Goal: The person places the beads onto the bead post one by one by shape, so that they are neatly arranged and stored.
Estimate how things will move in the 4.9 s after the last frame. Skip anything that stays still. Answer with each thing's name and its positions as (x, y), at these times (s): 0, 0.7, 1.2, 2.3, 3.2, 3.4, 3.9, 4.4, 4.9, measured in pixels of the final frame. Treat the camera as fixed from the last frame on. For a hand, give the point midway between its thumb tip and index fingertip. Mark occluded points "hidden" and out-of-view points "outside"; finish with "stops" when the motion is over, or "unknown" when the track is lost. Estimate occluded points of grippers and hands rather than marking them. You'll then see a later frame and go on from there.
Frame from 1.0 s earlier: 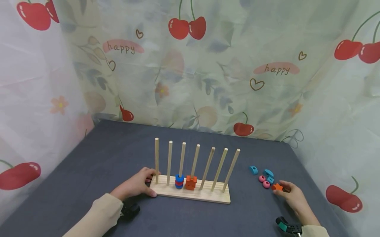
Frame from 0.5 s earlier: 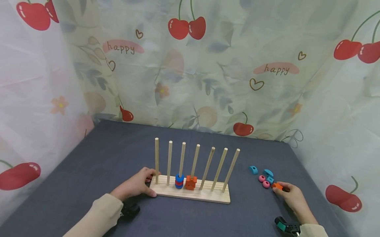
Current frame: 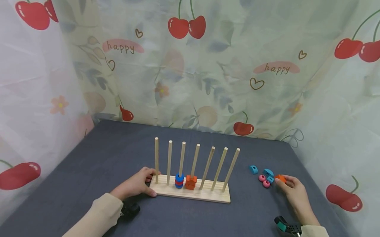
orange star bead: (280, 178) (270, 165) (261, 163) (246, 150) (223, 141) (216, 140) (204, 141) (199, 143) (198, 145)
right hand: (276, 175) (262, 160) (253, 159) (241, 147) (219, 140) (213, 139) (202, 141) (197, 142) (197, 144)

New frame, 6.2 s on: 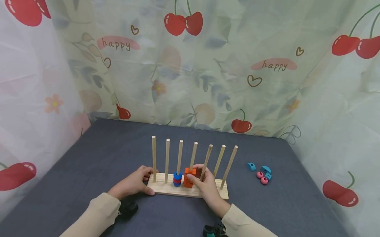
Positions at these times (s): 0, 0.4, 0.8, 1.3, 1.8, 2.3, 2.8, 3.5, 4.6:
right hand: (189, 170) (190, 170) (190, 167) (196, 149) (209, 143) (238, 147) (262, 151) (268, 152) (259, 162)

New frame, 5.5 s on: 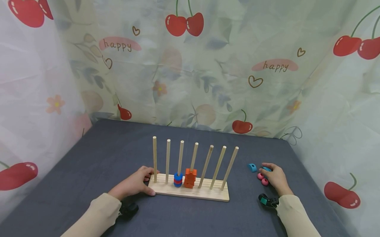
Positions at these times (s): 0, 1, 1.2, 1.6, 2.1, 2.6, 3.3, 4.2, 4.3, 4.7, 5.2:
light blue semicircle bead: (267, 169) (269, 168) (271, 166) (272, 158) (261, 149) (252, 144) (239, 134) (215, 140) (214, 141) (213, 143) (212, 144)
right hand: (259, 165) (264, 165) (266, 163) (266, 154) (254, 146) (245, 140) (238, 132) (213, 141) (213, 142) (212, 143) (210, 143)

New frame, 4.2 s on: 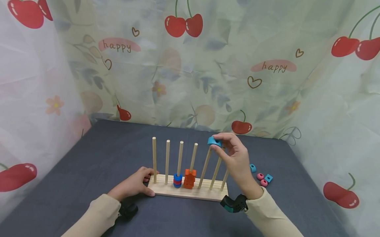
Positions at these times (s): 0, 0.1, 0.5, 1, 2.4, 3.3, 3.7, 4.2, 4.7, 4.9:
light blue semicircle bead: (214, 141) (214, 142) (212, 143) (211, 145) (202, 177) (200, 185) stops
right hand: (212, 142) (212, 142) (211, 144) (209, 143) (201, 174) (200, 181) (200, 182) (201, 176) (214, 152) (220, 146)

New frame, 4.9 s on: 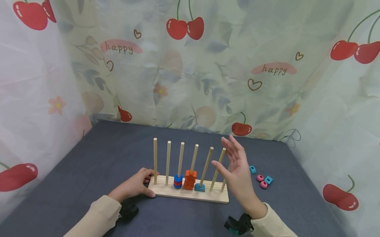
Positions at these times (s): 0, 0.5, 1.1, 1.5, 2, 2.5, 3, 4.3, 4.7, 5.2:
light blue semicircle bead: (252, 170) (252, 170) (252, 170) (252, 170) (252, 170) (251, 169) (251, 168) (245, 139) (240, 138) (218, 143)
right hand: (221, 148) (250, 146) (254, 150) (248, 153) (247, 160) (247, 164) (247, 165) (242, 137) (238, 137) (217, 142)

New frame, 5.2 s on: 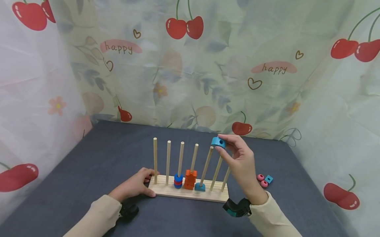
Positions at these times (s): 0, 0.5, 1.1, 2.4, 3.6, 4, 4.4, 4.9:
light blue semicircle bead: (218, 142) (213, 143) (211, 146) (203, 176) (201, 183) stops
right hand: (217, 141) (210, 142) (210, 144) (203, 172) (201, 180) (206, 166) (217, 149) (236, 142)

